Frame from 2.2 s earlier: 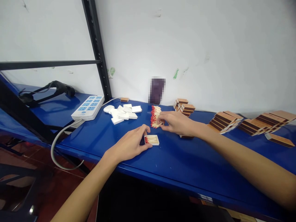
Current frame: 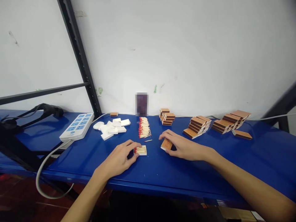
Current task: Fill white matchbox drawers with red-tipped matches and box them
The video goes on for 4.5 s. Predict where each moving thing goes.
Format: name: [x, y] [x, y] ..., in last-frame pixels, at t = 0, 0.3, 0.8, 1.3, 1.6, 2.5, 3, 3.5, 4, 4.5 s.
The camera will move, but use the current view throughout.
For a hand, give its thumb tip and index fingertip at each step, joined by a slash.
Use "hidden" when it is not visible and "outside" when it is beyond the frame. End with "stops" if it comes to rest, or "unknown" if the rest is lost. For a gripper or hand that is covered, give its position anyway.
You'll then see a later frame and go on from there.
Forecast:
brown matchbox sleeve: [166, 145] [159, 150] [151, 149] [146, 155] [170, 131] hidden hidden hidden hidden hidden
brown matchbox sleeve: [170, 115] [170, 115] [170, 115] [170, 115] [170, 115] [169, 114] [165, 123] [167, 127] [168, 130] [170, 134]
left hand: [138, 153]/[143, 148] [139, 153]/[143, 148] [139, 154]/[141, 147] [144, 163]/[148, 146] [143, 157]/[146, 145] [120, 133]/[121, 125] [134, 142]/[131, 148] [137, 136]/[136, 141] [131, 139]/[132, 140] [131, 144]/[135, 144]
right hand: [168, 151]/[160, 142] [157, 158]/[152, 139] [154, 154]/[150, 143] [149, 163]/[146, 154] [173, 136]/[169, 131] [174, 118]/[170, 112] [169, 128]/[164, 125] [158, 136]/[151, 135] [156, 135]/[151, 136] [153, 137]/[153, 140]

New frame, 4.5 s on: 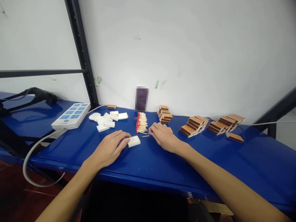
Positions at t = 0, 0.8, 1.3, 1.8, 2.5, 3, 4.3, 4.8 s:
red-tipped match: [146, 136] [146, 136] [145, 138] [146, 139] [138, 143] [137, 149] hidden hidden
left hand: [128, 137]/[131, 137] [131, 143]/[130, 136] [135, 151]/[134, 144] [135, 151]/[134, 143] [135, 150]/[135, 142] stops
right hand: [151, 132]/[150, 135] [148, 135]/[146, 136] [148, 137]/[149, 141] [150, 137]/[150, 140] [143, 141]/[142, 145] [139, 146]/[138, 150] [148, 132]/[146, 132] [149, 132]/[145, 132]

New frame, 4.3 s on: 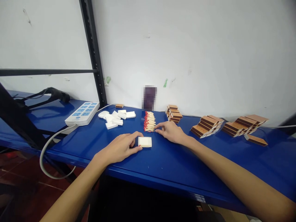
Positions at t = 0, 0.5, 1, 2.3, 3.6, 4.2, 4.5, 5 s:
red-tipped match: [152, 131] [152, 131] [152, 134] [153, 138] hidden hidden hidden hidden
red-tipped match: hidden hidden hidden hidden [152, 132] [150, 131] [150, 131] [144, 144]
right hand: [157, 130]/[155, 130] [157, 129]/[154, 130] [157, 133]/[159, 137] [159, 137]/[161, 141] [155, 132]/[151, 130] [154, 130]/[155, 131] [153, 133]/[152, 133] [148, 143]/[147, 145]

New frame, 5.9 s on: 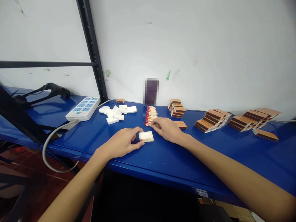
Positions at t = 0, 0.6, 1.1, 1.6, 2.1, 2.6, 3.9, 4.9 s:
red-tipped match: hidden [151, 126] [150, 127] [152, 131] [148, 130] [145, 138] hidden hidden
red-tipped match: hidden hidden hidden hidden hidden hidden [151, 126] [146, 135]
right hand: [153, 125]/[153, 127] [154, 125]/[156, 127] [152, 126]/[154, 129] [157, 130]/[159, 133] [153, 131]/[153, 134] [148, 136]/[146, 136] [155, 126]/[156, 128] [150, 133]/[151, 137]

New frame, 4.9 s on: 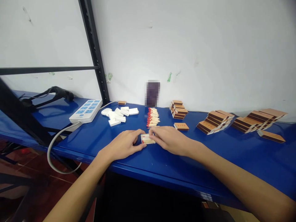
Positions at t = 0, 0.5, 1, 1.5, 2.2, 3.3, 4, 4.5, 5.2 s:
red-tipped match: hidden hidden [153, 128] [152, 128] [155, 135] hidden hidden hidden hidden
red-tipped match: hidden hidden hidden hidden hidden [152, 127] [153, 128] [152, 128] [148, 137]
right hand: [152, 135]/[152, 139] [155, 128]/[154, 130] [158, 127]/[160, 130] [155, 126]/[156, 129] [162, 136]/[164, 137] [155, 128]/[155, 129] [156, 126]/[158, 129] [157, 129]/[158, 131] [153, 133]/[153, 136]

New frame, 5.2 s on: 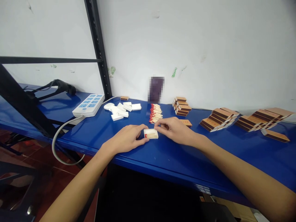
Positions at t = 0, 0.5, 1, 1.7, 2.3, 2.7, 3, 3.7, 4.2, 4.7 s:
red-tipped match: hidden [154, 123] [155, 124] [154, 127] [148, 133] hidden hidden hidden hidden hidden
right hand: [156, 128]/[157, 131] [158, 124]/[159, 125] [159, 124]/[158, 125] [158, 126]/[157, 128] [152, 132]/[154, 135] [160, 122]/[159, 123] [158, 123]/[157, 124] [158, 123]/[155, 124] [158, 124]/[159, 126] [158, 127]/[159, 130]

